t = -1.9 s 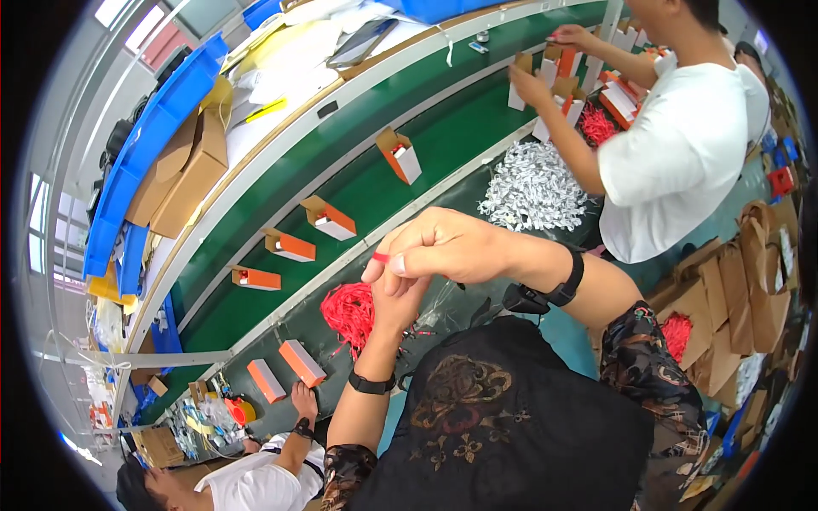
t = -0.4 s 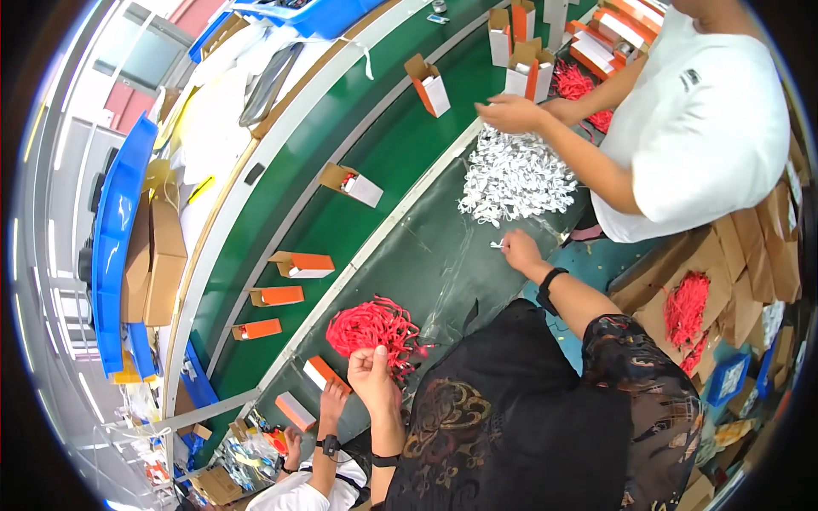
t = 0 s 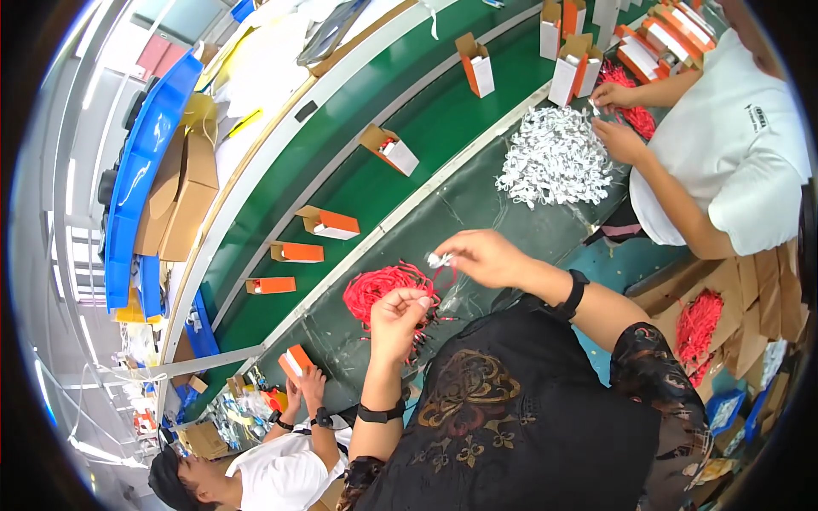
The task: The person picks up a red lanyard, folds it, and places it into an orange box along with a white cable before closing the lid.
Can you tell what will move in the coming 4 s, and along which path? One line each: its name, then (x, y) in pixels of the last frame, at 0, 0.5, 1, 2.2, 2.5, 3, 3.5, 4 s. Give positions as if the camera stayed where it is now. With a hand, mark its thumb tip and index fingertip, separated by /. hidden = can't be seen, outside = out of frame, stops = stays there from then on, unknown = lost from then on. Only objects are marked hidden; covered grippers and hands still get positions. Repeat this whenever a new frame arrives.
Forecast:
red lanyard: (436, 278) (424, 301) (438, 332) (431, 333) (425, 296) (408, 303) (427, 305) (406, 286)
coiled white cable: (438, 259) (432, 304) (428, 317) (413, 300) (420, 286) (411, 307) (442, 312) (409, 291)
left hand: (425, 299)/(423, 294) (421, 301)/(420, 296) (420, 307)/(419, 301) (419, 295)/(425, 302) (427, 304)/(428, 303) (411, 291)/(413, 293) (417, 307)/(414, 295) (404, 297)/(409, 290)
right hand: (454, 261)/(443, 253) (428, 303)/(427, 300) (432, 314)/(427, 308) (416, 300)/(414, 297) (426, 290)/(421, 284) (417, 308)/(414, 305) (438, 297)/(432, 293) (419, 296)/(410, 290)

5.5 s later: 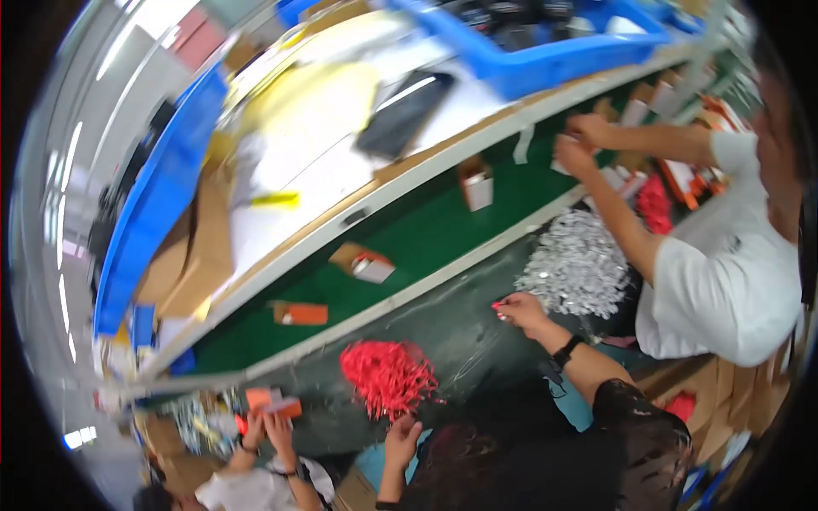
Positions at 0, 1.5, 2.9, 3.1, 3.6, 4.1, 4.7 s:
red lanyard: (497, 307) (619, 179) hidden (436, 398) hidden hidden hidden
coiled white cable: (502, 316) hidden hidden (436, 407) hidden hidden hidden
orange and white box: (606, 184) (615, 190) (452, 361) (432, 390) (434, 392) (478, 362) (425, 392)
left hand: (418, 425)/(411, 417) (417, 430)/(405, 417) (466, 401)/(434, 358) (459, 420)/(432, 382) (429, 409)/(392, 391) (452, 438)/(369, 408) (368, 431)/(376, 400)
right hand: (497, 308)/(498, 309) (610, 184)/(612, 182) (480, 372)/(467, 339) (451, 420)/(442, 404) (465, 427)/(448, 407) (524, 344)/(500, 317) (456, 406)/(442, 396)

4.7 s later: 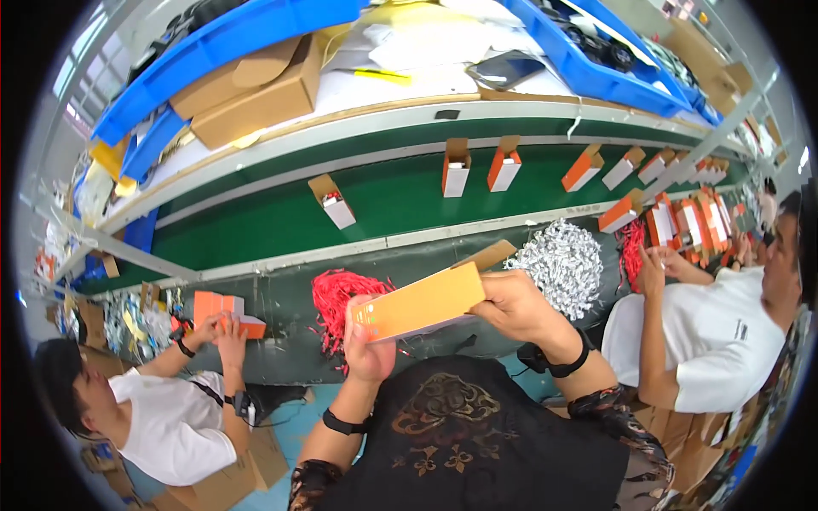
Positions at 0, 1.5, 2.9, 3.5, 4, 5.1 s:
orange and white box: (422, 304) (430, 346) (427, 339) (423, 343) (419, 347) (386, 329)
left hand: (357, 325)/(371, 300) (415, 301)/(412, 282) (455, 343)/(401, 280) (447, 340)/(398, 283) (402, 327)/(393, 304) (403, 353)/(377, 315)
right hand: (466, 305)/(457, 292) (425, 281)/(419, 282) (429, 299)/(418, 287) (419, 306)/(414, 292) (413, 324)/(411, 300) (414, 309)/(418, 267)

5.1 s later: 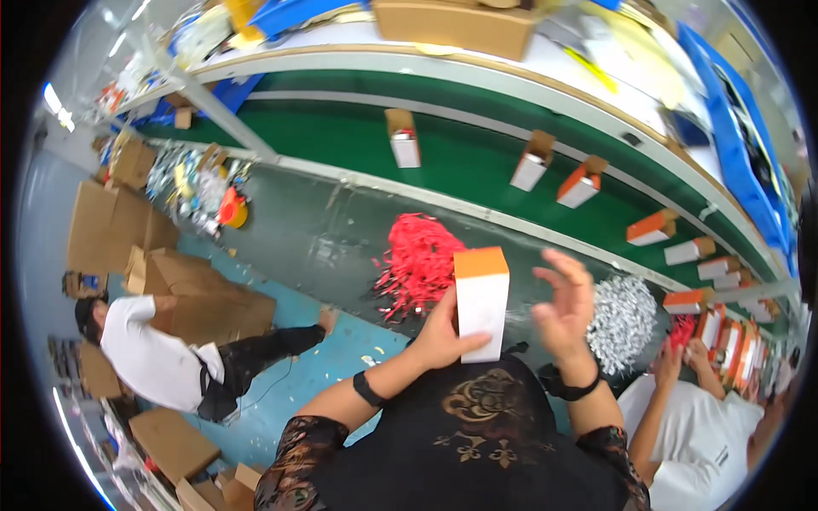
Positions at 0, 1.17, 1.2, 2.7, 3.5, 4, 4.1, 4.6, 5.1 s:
orange and white box: (481, 304) (328, 248) (328, 248) hidden hidden hidden hidden hidden hidden
red lanyard: hidden hidden hidden (515, 324) (528, 342) (481, 332) (479, 330) (551, 320) (552, 346)
coiled white cable: hidden hidden hidden hidden hidden (579, 319) (582, 322) (554, 319) (541, 338)
left hand: (484, 334)/(474, 285) (439, 251)/(421, 247) (439, 251)/(422, 248) (457, 269)/(469, 274) (523, 329)/(519, 347) (481, 323)/(479, 335) (481, 322)/(479, 335) (544, 320)/(540, 330) (534, 343)/(529, 351)
right hand: (534, 302)/(558, 263) (536, 368)/(543, 360) (537, 366)/(544, 357) (530, 364)/(526, 356) (543, 348)/(540, 341) (576, 321)/(577, 319) (582, 322)/(582, 320) (564, 325)/(558, 315) (563, 347)/(555, 343)

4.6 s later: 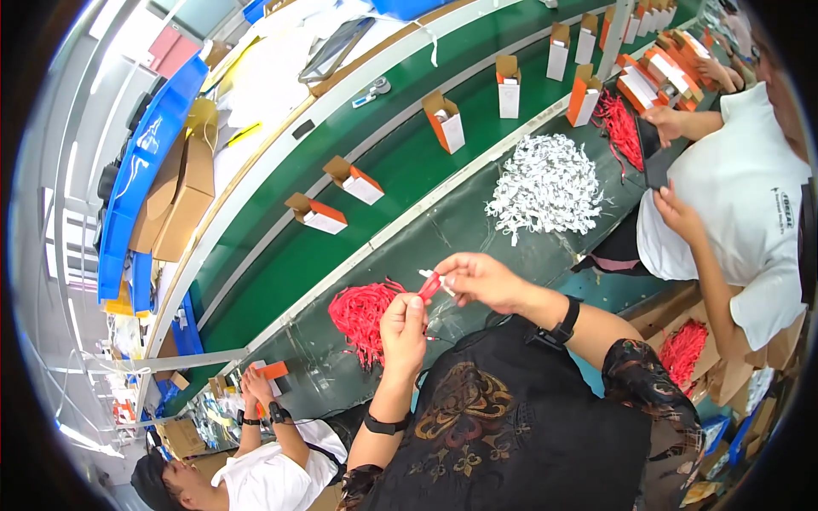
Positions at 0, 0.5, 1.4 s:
red lanyard: (429, 287) (450, 304) (425, 308)
coiled white cable: (437, 281) (433, 309) (429, 304)
left hand: (416, 298)/(427, 305) (438, 315)/(447, 321) (431, 320)/(432, 312)
right hand: (447, 277)/(440, 274) (448, 301)/(441, 304) (448, 317)/(446, 315)

